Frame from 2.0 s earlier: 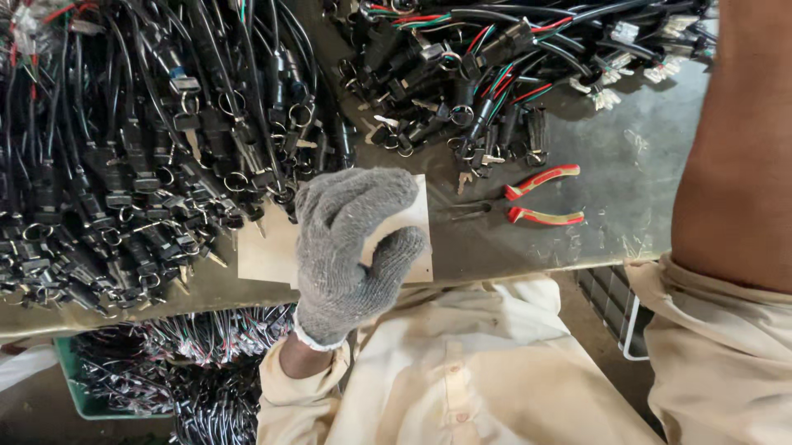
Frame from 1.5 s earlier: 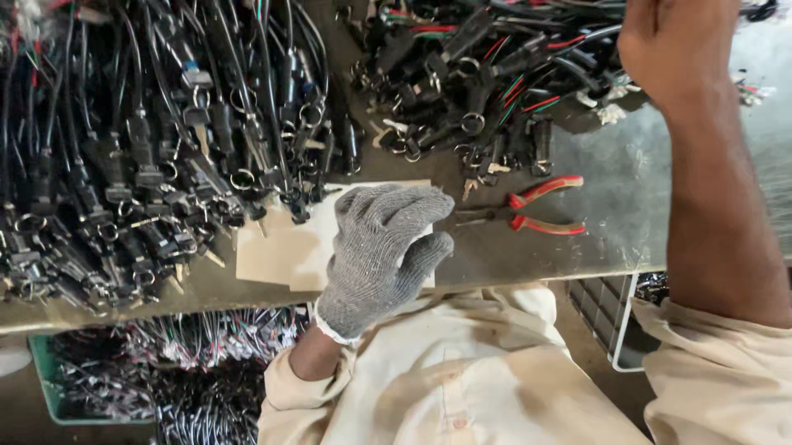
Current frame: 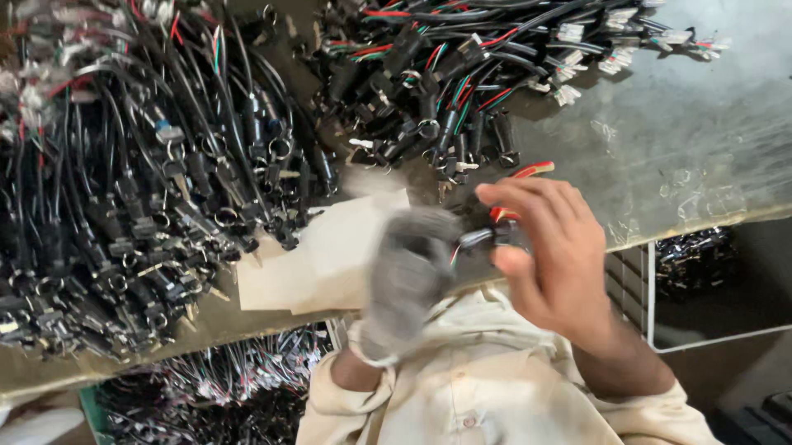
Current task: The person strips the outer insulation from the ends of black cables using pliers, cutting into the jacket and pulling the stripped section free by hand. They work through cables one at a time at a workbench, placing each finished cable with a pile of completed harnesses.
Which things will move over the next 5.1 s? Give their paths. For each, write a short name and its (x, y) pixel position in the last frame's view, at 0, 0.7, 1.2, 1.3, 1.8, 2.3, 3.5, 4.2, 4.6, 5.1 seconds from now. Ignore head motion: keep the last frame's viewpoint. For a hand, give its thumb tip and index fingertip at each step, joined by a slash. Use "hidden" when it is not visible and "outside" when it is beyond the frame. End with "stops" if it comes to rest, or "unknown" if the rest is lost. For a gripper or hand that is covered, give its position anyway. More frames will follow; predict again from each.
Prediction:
red and yellow pliers: (510, 198) (510, 198) (510, 198) (510, 198) (510, 198) (510, 198) (498, 203) (493, 237) (484, 232) (483, 231)
black cable with key switch: (476, 237) (532, 237) (367, 248) (361, 250) (395, 171) (397, 156) (462, 134) (560, 197) (541, 192) (501, 185)
left hand: (421, 257)/(443, 231) (479, 288)/(500, 283) (460, 233)/(447, 212) (466, 246)/(446, 224) (471, 247)/(457, 214) (470, 255)/(449, 204) (436, 232)/(446, 209) (446, 258)/(449, 212) (445, 260)/(449, 214) (464, 275)/(443, 205)
right hand: (501, 268)/(495, 235) (688, 145)/(614, 146) (483, 232)/(475, 203) (481, 230)/(472, 204) (483, 244)/(477, 210) (481, 246)/(467, 235) (480, 238)/(502, 183) (463, 239)/(487, 213) (470, 242)/(480, 214) (463, 236)/(478, 216)

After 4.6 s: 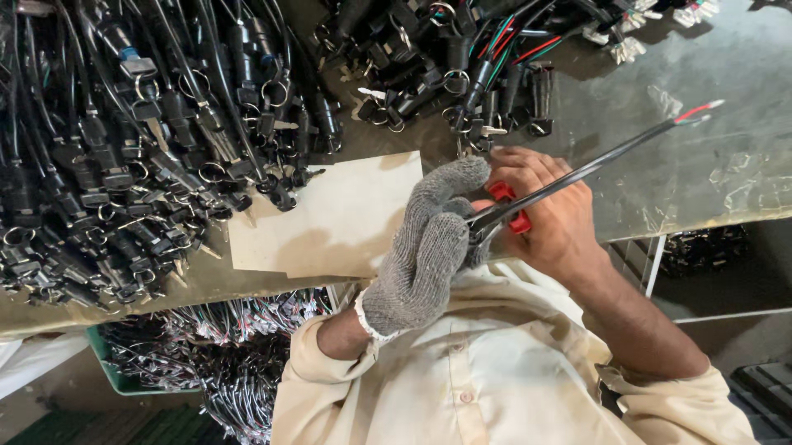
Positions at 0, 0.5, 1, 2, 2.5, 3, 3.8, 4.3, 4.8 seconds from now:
red and yellow pliers: (505, 210) (503, 206) (508, 225) (499, 199) (544, 158) stops
black cable with key switch: (582, 173) (535, 160) (561, 134) (543, 129) (125, 37) (246, 42) stops
black cable with key switch: hidden hidden hidden hidden hidden hidden (431, 296) (393, 207) (609, 291)
left hand: (460, 240)/(468, 187) (478, 257)/(464, 178) (467, 233)/(456, 181) (480, 222)/(462, 150) (301, 179)/(180, 114) (423, 172)/(399, 117) (458, 187)/(477, 182) (399, 225)/(427, 219) (554, 308)/(562, 295)
right hand: (484, 216)/(500, 187) (477, 208)/(498, 188) (496, 229)/(506, 201) (485, 208)/(499, 182) (576, 15)/outside unknown

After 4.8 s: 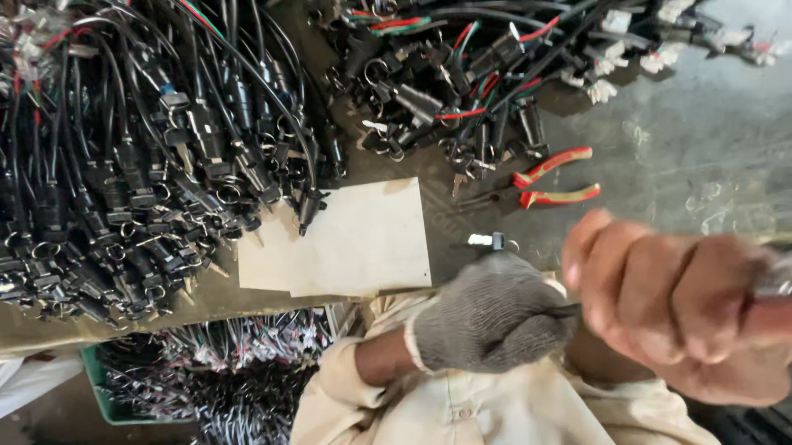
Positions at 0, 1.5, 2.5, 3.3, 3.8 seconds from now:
red and yellow pliers: (528, 189) (528, 189) (528, 189) (582, 208) (505, 237)
black cable with key switch: (588, 309) (358, 181) (443, 135) (549, 139) (561, 174)
left hand: (540, 326)/(547, 314) (471, 241)/(473, 211) (483, 251)/(487, 236) (473, 247)/(488, 229) (462, 277)/(471, 225)
right hand: (787, 305)/(707, 325) (490, 241)/(481, 216) (488, 256)/(474, 224) (522, 227)/(536, 194) (472, 233)/(514, 218)

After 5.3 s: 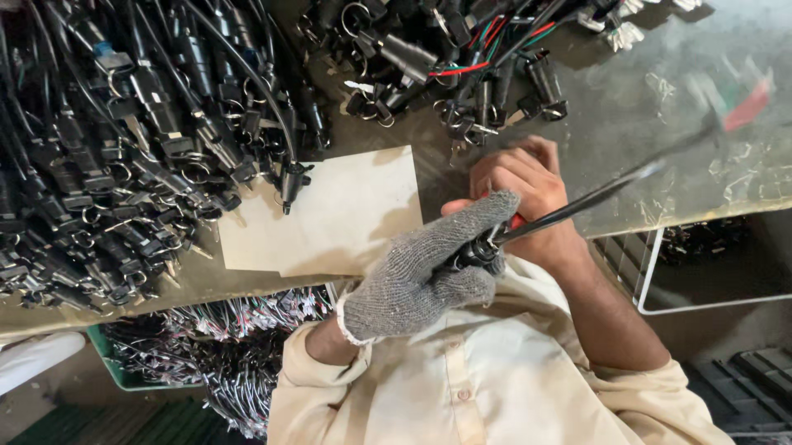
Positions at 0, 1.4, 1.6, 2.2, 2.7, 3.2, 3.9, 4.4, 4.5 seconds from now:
red and yellow pliers: (511, 222) (546, 153) stops
black cable with key switch: (606, 189) (60, 65) stops
black cable with key switch: hidden (533, 98) (528, 162) (410, 220) (629, 312) (567, 174) (364, 195) (324, 217) (313, 208)
left hand: (491, 284)/(499, 202) (474, 241)/(479, 231) (471, 241)/(478, 224) (381, 246)/(406, 205) (566, 355)/(559, 284) (489, 231)/(509, 239) (492, 219)/(476, 186) (493, 230)/(481, 202) (493, 235)/(483, 207)
right hand: (465, 217)/(491, 195) (555, 159)/(544, 138) (535, 179)/(503, 166) (442, 255)/(445, 246) outside (746, 122)/(718, 67) (504, 208)/(508, 165) (506, 211)/(502, 177) (506, 214)/(498, 182)

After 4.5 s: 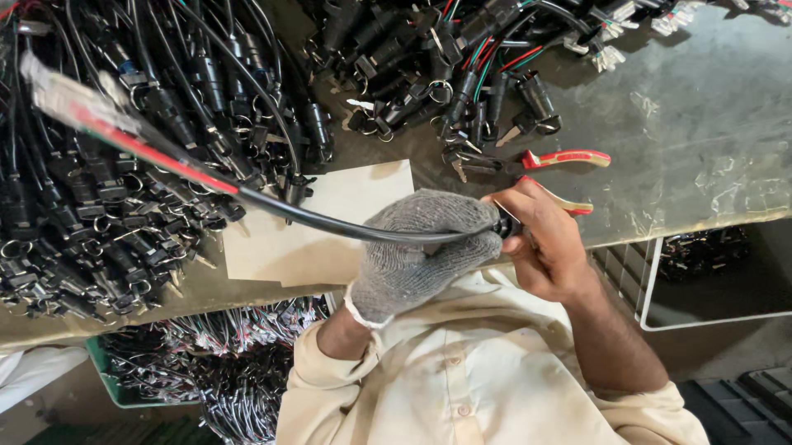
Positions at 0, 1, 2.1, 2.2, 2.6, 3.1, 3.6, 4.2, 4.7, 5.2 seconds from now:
red and yellow pliers: (535, 169) (535, 169) (535, 169) (535, 169) (530, 185) (545, 235) (505, 225) (504, 227) (502, 237) (522, 236)
black cable with key switch: (316, 222) (420, 133) (457, 110) (422, 89) (584, 119) (603, 154) (569, 189) (567, 140) (579, 138) (595, 229)
left hand: (489, 249)/(479, 222) (493, 232)/(485, 188) (478, 206)/(496, 168) (449, 196)/(466, 166) (467, 227)/(488, 198) (459, 233)/(475, 178) (464, 249)/(471, 179) (469, 261)/(458, 198) (463, 242)/(464, 193) (491, 297)/(506, 221)
right hand: (502, 229)/(494, 198) (502, 225)/(486, 206) (498, 230)/(526, 178) (492, 219)/(541, 158) (516, 198)/(552, 158) (501, 250)/(501, 223) (470, 214)/(511, 203) (481, 222)/(504, 205) (487, 242)/(498, 211) (469, 227)/(495, 211)

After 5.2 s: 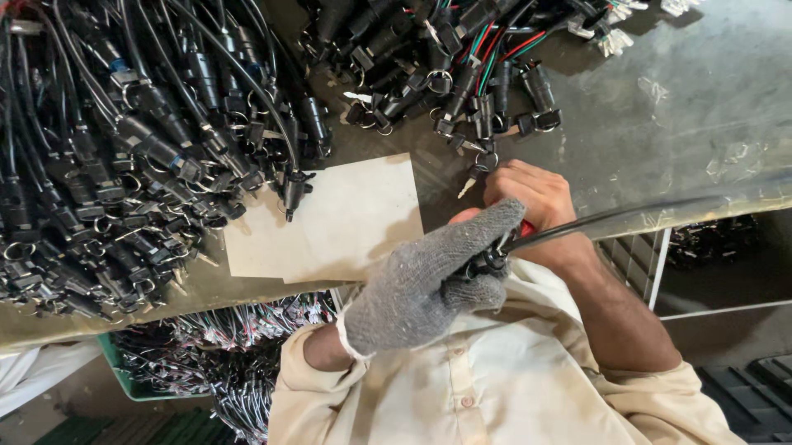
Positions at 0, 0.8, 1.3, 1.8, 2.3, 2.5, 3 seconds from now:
red and yellow pliers: (522, 227) (544, 166) stops
black cable with key switch: (594, 220) (65, 69) (102, 51) stops
black cable with key switch: hidden hidden (555, 112) (459, 263) (382, 251) (347, 234) (587, 309)
left hand: (492, 289)/(505, 212) (252, 168)/(135, 132) (463, 229)/(448, 174) (418, 243)/(429, 223) (290, 266)/(323, 235) (352, 248)/(361, 226) (525, 321)/(534, 315)
right hand: (469, 219)/(495, 202) (540, 77)/(552, 38) (482, 178)/(493, 178) (488, 300)/(467, 304) (399, 278)/(397, 251) (414, 265)/(443, 240) (781, 285)/(700, 333)

